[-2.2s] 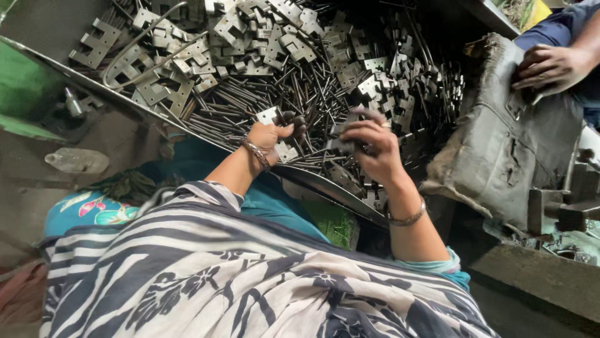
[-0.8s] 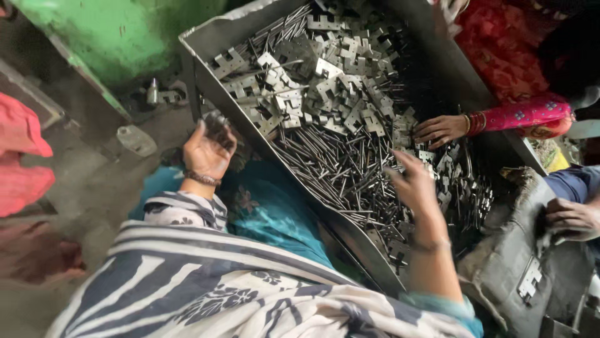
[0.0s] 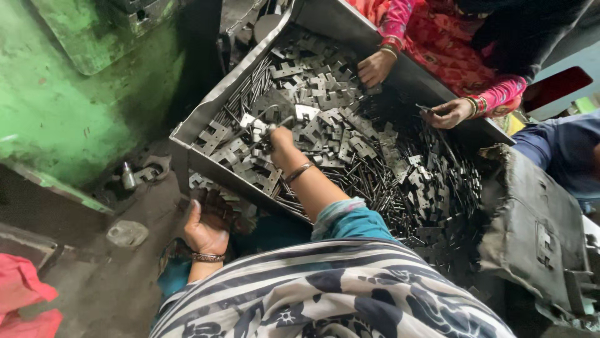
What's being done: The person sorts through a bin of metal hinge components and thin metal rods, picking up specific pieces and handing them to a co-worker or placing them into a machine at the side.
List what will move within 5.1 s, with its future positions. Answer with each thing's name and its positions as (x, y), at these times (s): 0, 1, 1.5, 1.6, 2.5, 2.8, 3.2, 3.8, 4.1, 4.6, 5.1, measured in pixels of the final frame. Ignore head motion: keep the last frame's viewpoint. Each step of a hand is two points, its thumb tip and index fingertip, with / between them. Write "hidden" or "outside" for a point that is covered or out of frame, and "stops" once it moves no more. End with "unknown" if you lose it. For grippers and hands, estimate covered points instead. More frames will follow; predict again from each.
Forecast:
U-shaped wire rake: (270, 130) (333, 127) (246, 146) (239, 146) (406, 207) (341, 141) (310, 103) (408, 162) (424, 172) (276, 141) (368, 188)
left hand: (193, 202)/(205, 191) (201, 210)/(213, 201) (202, 205)/(215, 193) (202, 205)/(213, 192) (196, 212)/(206, 200) (202, 211)/(211, 200) (205, 208)/(210, 194) (193, 201)/(203, 198) (201, 201)/(209, 194) (198, 206)/(208, 194) (190, 211)/(200, 204)
right hand: (270, 128)/(266, 129) (347, 149)/(354, 130) (274, 165)/(255, 127) (269, 168)/(250, 131) (422, 238)/(425, 203) (355, 173)/(367, 137) (327, 134)/(327, 102) (430, 189)/(429, 158) (424, 201)/(434, 180) (292, 160)/(294, 126) (404, 218)/(398, 186)

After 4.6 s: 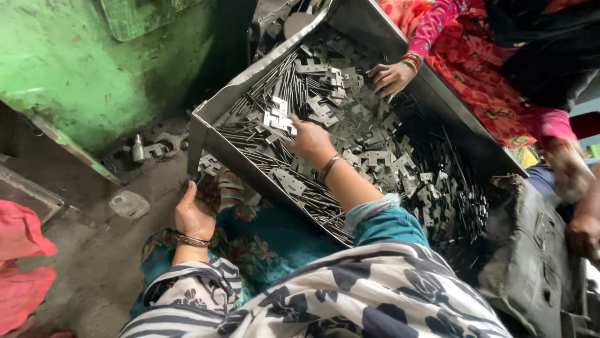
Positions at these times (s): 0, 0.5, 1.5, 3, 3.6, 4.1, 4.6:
U-shaped wire rake: (277, 127) (365, 186) (295, 177) (461, 202) (452, 239) (454, 265) (453, 240)
left hand: (191, 182)/(202, 172) (182, 187)/(193, 181) (181, 205)/(190, 195) (342, 212)/(339, 198) (343, 219)/(337, 205) stops
right hand: (290, 148)/(296, 114) (393, 218)/(391, 186) (318, 202)/(309, 168) (440, 225)/(447, 227) (428, 277)/(454, 258) (433, 268)/(450, 280) (430, 268)/(439, 260)

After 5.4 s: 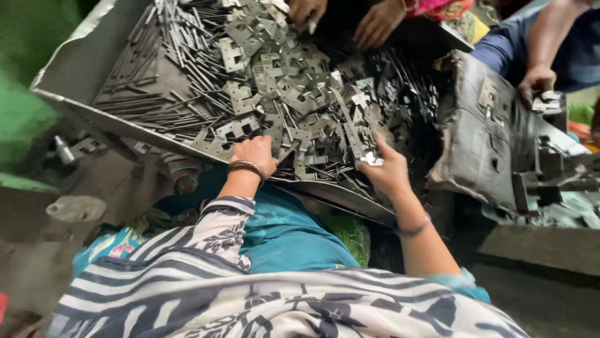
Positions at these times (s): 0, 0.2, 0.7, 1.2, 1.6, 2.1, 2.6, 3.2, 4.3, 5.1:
U-shaped wire rake: (349, 117) (264, 71) (214, 85) stops
notched steel hinge leaf: hidden hidden hidden hidden hidden (276, 121) (283, 124) (301, 153) (492, 131) (492, 131)
notched steel hinge leaf: hidden hidden hidden hidden hidden (369, 145) (366, 148) (341, 138) (499, 132) (499, 132)
notched steel hinge leaf: hidden hidden hidden hidden hidden hidden hidden hidden (318, 151) (262, 163)
left hand: (277, 163)/(265, 147) (271, 159)/(260, 144) (271, 157)/(261, 144) (282, 151)/(282, 130) (279, 155)/(277, 132) (232, 99)/(236, 101) (279, 141)/(270, 133) (291, 137)/(306, 136) (312, 156)/(321, 137) (248, 151)/(243, 144)
right hand: (356, 161)/(373, 128) (295, 123)/(313, 80) (380, 176)/(382, 155) (333, 148)/(332, 112) (338, 151)/(330, 124) (373, 155)/(382, 142) (365, 163)/(361, 148) (328, 166)/(320, 156) (401, 169)/(393, 152) (521, 184)/(527, 176)

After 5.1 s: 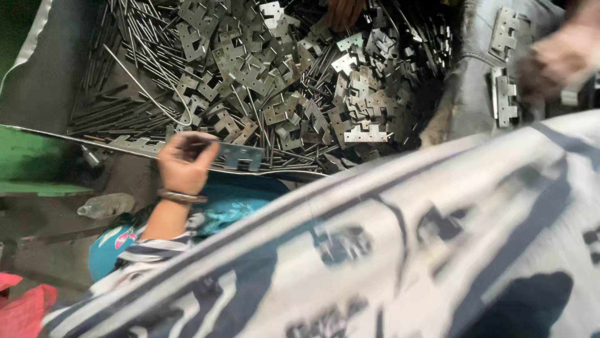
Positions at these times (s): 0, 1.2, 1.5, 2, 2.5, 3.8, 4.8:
notched steel hinge leaf: (234, 158) (266, 125) (267, 123) (268, 124) (239, 124) (508, 79) hidden
notched steel hinge leaf: (366, 134) (354, 129) (358, 130) (364, 129) (389, 129) (512, 77) hidden
left hand: (218, 146)/(210, 139) (264, 127)/(260, 124) (264, 132)/(257, 130) (263, 133)/(255, 129) (243, 129)/(237, 122) (243, 140)/(233, 118) (221, 118)/(212, 106)
right hand: (530, 173)/(537, 164) (364, 132)/(379, 116) (361, 144)/(378, 123) (371, 135)/(372, 118) (407, 121)/(413, 115) (510, 97)/(522, 69) (352, 91)/(364, 75)

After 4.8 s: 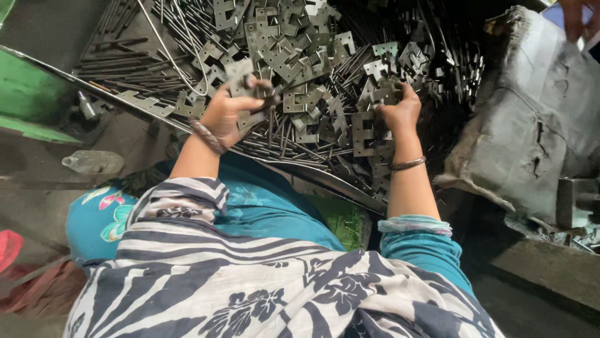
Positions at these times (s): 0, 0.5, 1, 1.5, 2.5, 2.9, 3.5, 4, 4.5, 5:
notched steel hinge leaf: (244, 89) (288, 110) (305, 136) hidden hidden hidden hidden hidden hidden hidden
notched steel hinge leaf: (386, 96) (398, 134) (313, 141) hidden hidden hidden hidden hidden hidden hidden
notched steel hinge leaf: hidden hidden hidden hidden (239, 86) (275, 117) (263, 92) (252, 109) (281, 120) (316, 135)
notched steel hinge leaf: hidden hidden hidden hidden (393, 151) (410, 149) (401, 142) (369, 133) (369, 138) (323, 139)
left hand: (259, 100)/(253, 86) (275, 117)/(275, 108) (296, 110)/(316, 116) (325, 120)/(324, 104) (249, 80)/(252, 73) (271, 121)/(264, 119) (252, 96)/(251, 92) (252, 85)/(254, 87) (274, 127)/(272, 118) (301, 112)/(327, 116)
right hand: (381, 100)/(396, 87) (400, 122)/(404, 111) (320, 161)/(314, 127) (405, 130)/(407, 106) (399, 162)/(400, 146) (424, 133)/(426, 132) (399, 147)/(396, 140) (371, 146)/(375, 125) (373, 153)/(379, 135) (329, 162)/(327, 131)

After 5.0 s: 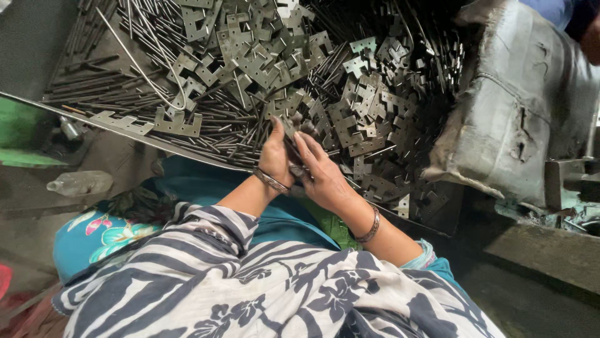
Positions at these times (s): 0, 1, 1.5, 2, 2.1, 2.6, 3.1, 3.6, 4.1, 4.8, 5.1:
notched steel hinge leaf: (291, 139) (513, 129) (513, 129) (513, 129) (513, 129) (513, 129) (513, 129) (513, 129) (513, 129) hidden hidden
notched steel hinge leaf: (298, 143) (521, 132) (521, 132) (521, 132) (521, 132) (521, 132) (521, 132) (521, 132) (521, 132) hidden hidden
notched steel hinge leaf: hidden hidden (262, 127) (248, 119) (241, 108) (308, 141) (532, 125) (543, 139) stops
notched steel hinge leaf: hidden hidden (378, 121) (374, 155) (390, 143) (314, 148) (540, 129) (550, 142) stops
notched steel hinge leaf: hidden hidden hidden hidden hidden hidden hidden hidden (250, 93) (308, 157) (302, 126)
notched steel hinge leaf: hidden hidden hidden hidden hidden hidden hidden hidden (387, 167) (369, 150) (369, 146)
left hand: (276, 116)/(303, 119) (313, 145)/(306, 141) (273, 137)/(251, 128) (239, 132)/(232, 125) (241, 122)/(229, 116) (289, 116)/(310, 118) (276, 155)/(294, 141) (313, 143)/(313, 122) (256, 101)/(251, 78) (296, 155)/(306, 152) (296, 144)/(305, 137)
right hand: (310, 164)/(304, 133) (370, 128)/(359, 100) (395, 117)/(394, 103) (388, 156)/(392, 144) (397, 153)/(399, 135) (318, 168)/(319, 137) (508, 137)/(527, 124) (419, 143)/(425, 122) (393, 165)/(392, 159) (372, 161)/(372, 144) (368, 157)/(368, 138)

